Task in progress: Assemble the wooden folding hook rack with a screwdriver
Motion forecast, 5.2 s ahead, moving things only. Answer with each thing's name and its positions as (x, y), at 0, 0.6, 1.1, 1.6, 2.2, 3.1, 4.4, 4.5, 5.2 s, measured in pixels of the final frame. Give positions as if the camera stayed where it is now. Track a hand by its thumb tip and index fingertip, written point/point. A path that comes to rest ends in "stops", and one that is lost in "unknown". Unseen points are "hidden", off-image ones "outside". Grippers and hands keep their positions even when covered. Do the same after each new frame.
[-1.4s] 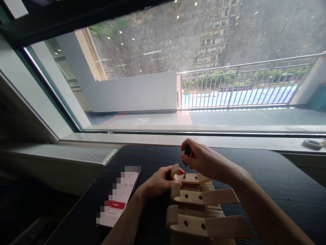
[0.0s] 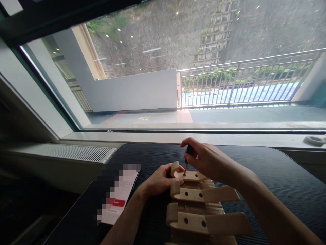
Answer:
black-handled screwdriver: (188, 154) (186, 156) (185, 152) (184, 153) (178, 157) (179, 156) (184, 164) (185, 165) (179, 158)
wooden folding hook rack: (198, 208) (198, 208) (198, 205) (199, 208) (202, 215) (200, 211) (203, 215) (203, 215) (201, 213)
left hand: (184, 182)/(183, 172) (184, 182)/(183, 173) (184, 178)/(182, 168) (183, 177)/(182, 168) (182, 178)/(181, 169) (182, 175)/(181, 167) (183, 178)/(183, 170) stops
right hand: (187, 155)/(182, 147) (187, 157)/(176, 146) (186, 152)/(180, 146) (185, 151)/(177, 141) (178, 159)/(176, 157) (184, 157)/(185, 159) (190, 167)/(190, 169) (192, 168)/(191, 170) (184, 165)/(184, 162)

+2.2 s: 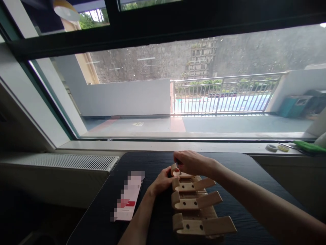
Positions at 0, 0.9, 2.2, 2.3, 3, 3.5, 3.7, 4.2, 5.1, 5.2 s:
black-handled screwdriver: (179, 163) (179, 162) (183, 168) (183, 168) (179, 164) stops
right hand: (179, 165)/(177, 163) (182, 163)/(183, 164) (187, 170)/(187, 172) (188, 170)/(187, 172) (183, 169)/(182, 167) (183, 168)/(179, 164) (181, 165)/(176, 164) (181, 163)/(180, 162) stops

